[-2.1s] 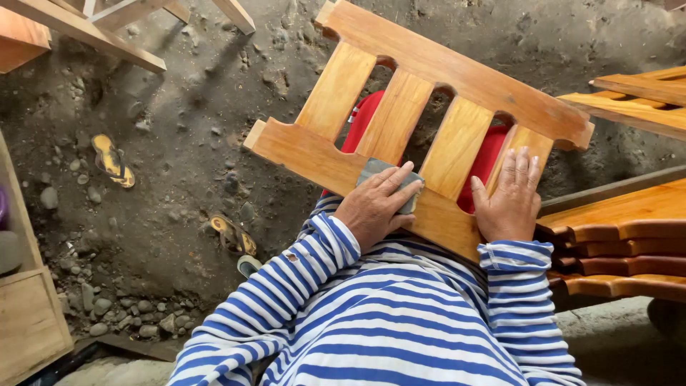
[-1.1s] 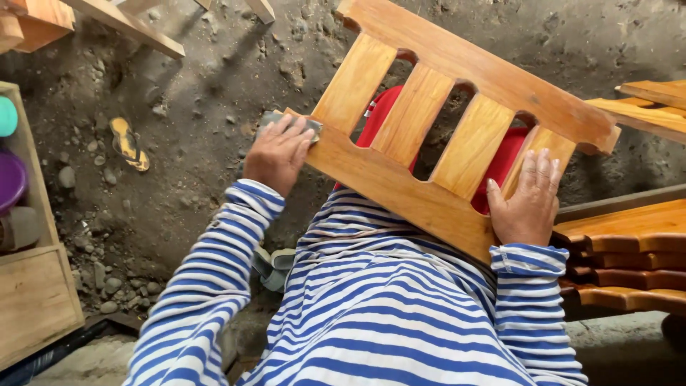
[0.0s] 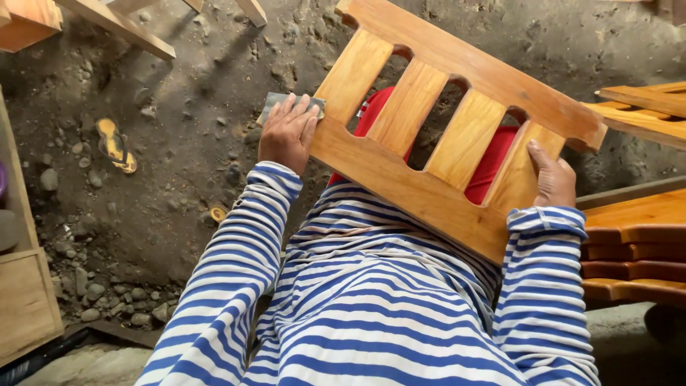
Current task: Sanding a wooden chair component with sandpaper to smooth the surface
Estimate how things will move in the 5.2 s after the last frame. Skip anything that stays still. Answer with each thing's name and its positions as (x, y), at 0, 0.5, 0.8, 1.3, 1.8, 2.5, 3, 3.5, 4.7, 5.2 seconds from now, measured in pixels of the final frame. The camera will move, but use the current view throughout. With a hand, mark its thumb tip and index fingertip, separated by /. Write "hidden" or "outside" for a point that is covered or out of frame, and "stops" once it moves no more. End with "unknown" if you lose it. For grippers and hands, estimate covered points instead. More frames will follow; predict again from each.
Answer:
slatted wooden chair back: (436, 123) (440, 126) (441, 122) (438, 120) (427, 121) (429, 118) (436, 121) (437, 124) (436, 100) (429, 108)
gray folded sandpaper: (292, 109) (465, 205) (424, 182) (514, 231) (406, 168) (492, 206) (367, 151) (396, 124) (363, 118) (344, 115)
left hand: (314, 119)/(315, 109) (474, 247)/(494, 234) (432, 218)/(444, 209) (521, 279)/(534, 269) (408, 201)/(423, 190) (502, 248)/(515, 237) (383, 172)/(388, 175) (395, 139)/(406, 134) (357, 129)/(370, 113) (330, 118)/(332, 144)
right hand: (531, 141)/(532, 145) (542, 142)/(543, 144) (542, 153)/(546, 157) (588, 245)/(577, 232) (548, 250)/(533, 252) (554, 252)/(536, 253) (563, 251)/(547, 251) (562, 254)/(545, 256) (551, 165)/(511, 127) (561, 186)/(507, 139)

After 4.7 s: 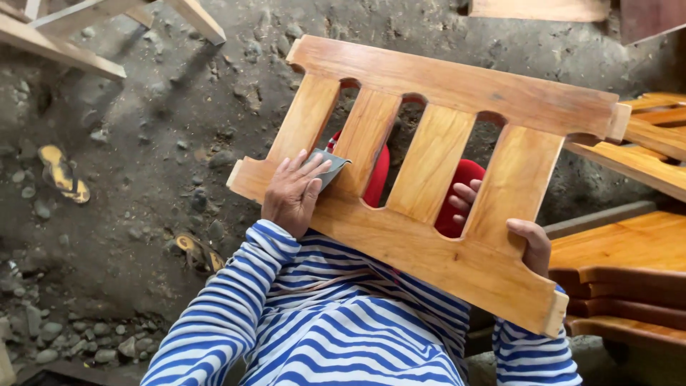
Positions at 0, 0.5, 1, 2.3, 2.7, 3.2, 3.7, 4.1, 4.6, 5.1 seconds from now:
slatted wooden chair back: (397, 153) (385, 179) (389, 210) (424, 207) (424, 206) (417, 188) (416, 170) (422, 168) (428, 173) (428, 173)
gray folded sandpaper: (324, 168) (303, 168) (343, 244) (307, 203) (285, 175) (406, 261) (320, 207) (491, 317) (415, 266) (359, 208)
left hand: (318, 181)/(331, 163) (288, 172)/(292, 197) (358, 269)/(369, 246) (327, 208)/(339, 214) (306, 181)/(315, 188) (426, 298)/(431, 291) (332, 229)/(346, 218) (493, 367)/(515, 364) (414, 299)/(440, 293) (357, 232)/(376, 223)
right hand: (509, 230)/(471, 180) (516, 279)/(464, 213) (510, 317)/(469, 248) (517, 321)/(483, 265) (515, 318)/(481, 262) (525, 283)/(483, 234) (533, 247)/(484, 201) stops

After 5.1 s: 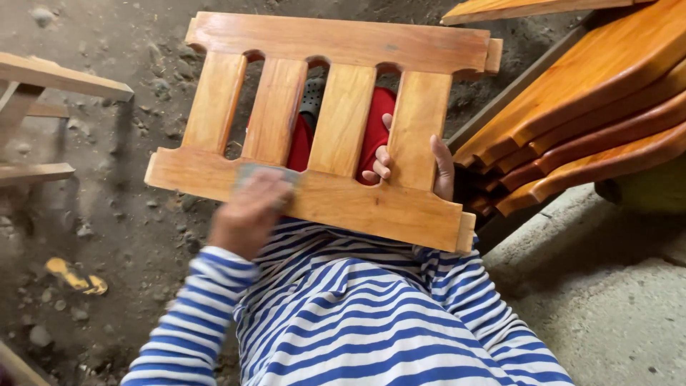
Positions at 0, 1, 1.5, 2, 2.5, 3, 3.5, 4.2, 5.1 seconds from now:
gray folded sandpaper: (267, 182) (204, 182) (255, 205) (285, 192) (282, 181) (285, 178) (398, 210) (444, 223) (340, 190)
left hand: (278, 205)/(290, 188) (187, 180)/(198, 173) (227, 188)/(243, 190) (276, 169)/(279, 159) (278, 179)/(277, 160) (295, 203)/(295, 173) (402, 243)/(415, 220) (453, 258)/(465, 238) (339, 212)/(353, 209)

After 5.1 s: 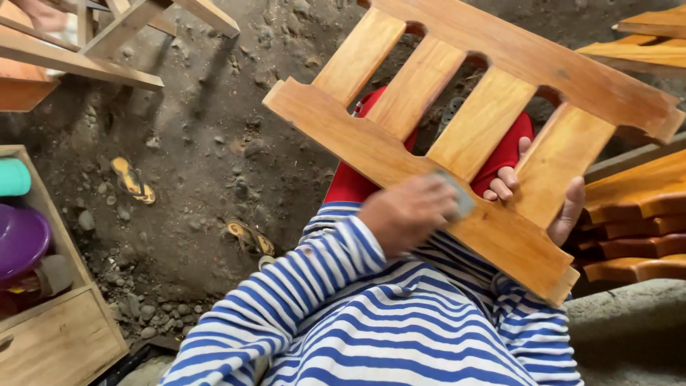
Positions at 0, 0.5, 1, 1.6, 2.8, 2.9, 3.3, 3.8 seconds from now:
slatted wooden chair back: (448, 109) (447, 106) (442, 99) (441, 100) (431, 160) (431, 166) (438, 146) (434, 140)
gray folded sandpaper: (448, 196) (379, 141) (474, 212) (508, 245) (289, 139) (288, 150) (289, 147) (313, 166)
left hand: (440, 217)/(453, 219) (386, 160)/(403, 154) (468, 236)/(492, 232) (500, 283)/(517, 265) (298, 144)/(296, 135) (296, 156)/(295, 145) (301, 154)/(297, 143) (330, 184)/(327, 166)
right hand: (580, 182)/(525, 142) (593, 176)/(522, 134) (573, 171)/(515, 131) (571, 168)/(516, 134) (569, 241)/(510, 189) (566, 248)/(511, 198) (614, 237)/(617, 208) (403, 188)/(395, 171)

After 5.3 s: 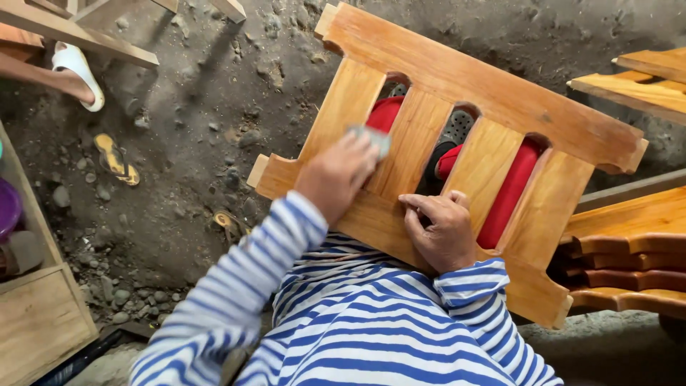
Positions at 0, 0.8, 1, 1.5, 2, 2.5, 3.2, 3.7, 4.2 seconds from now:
gray folded sandpaper: (367, 145) (364, 184) (360, 185) (420, 137) (461, 191) (420, 219) (409, 179) (391, 220) (381, 231)
left hand: (375, 163)/(382, 146) (375, 208)/(378, 188) (373, 207)/(375, 188) (435, 153)/(436, 134) (388, 163)/(376, 132) (344, 168)/(321, 150) (341, 160)/(320, 143) stops
right hand: (408, 208)/(399, 198) (405, 214)/(402, 204) (399, 220)/(398, 205) (445, 196)/(439, 170) (472, 174)/(480, 160) (406, 207)/(419, 195) (398, 162)/(412, 167) (385, 200)/(396, 212) (374, 217)/(385, 225)

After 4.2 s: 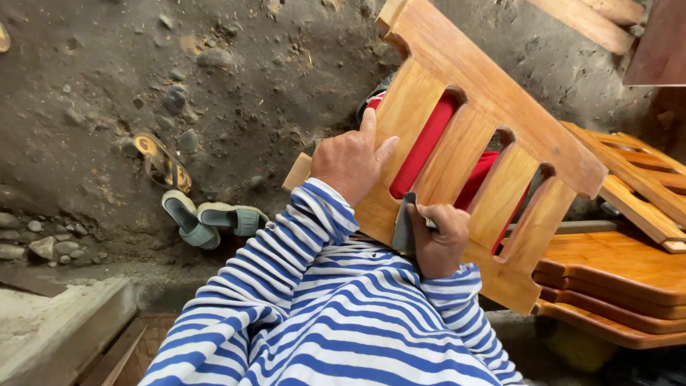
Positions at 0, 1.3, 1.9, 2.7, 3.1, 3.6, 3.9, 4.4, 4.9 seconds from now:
gray folded sandpaper: (411, 222) (430, 180) (447, 160) (470, 140) (423, 212) (461, 155) (417, 217) (465, 137) (437, 178)
right hand: (405, 207)/(416, 218) (435, 160)/(445, 169) (452, 143)/(461, 157) (477, 118)/(491, 135) (422, 195)/(436, 204) (464, 136)/(479, 152) (414, 196)/(428, 210) (471, 117)/(485, 127) (441, 155)/(455, 174)

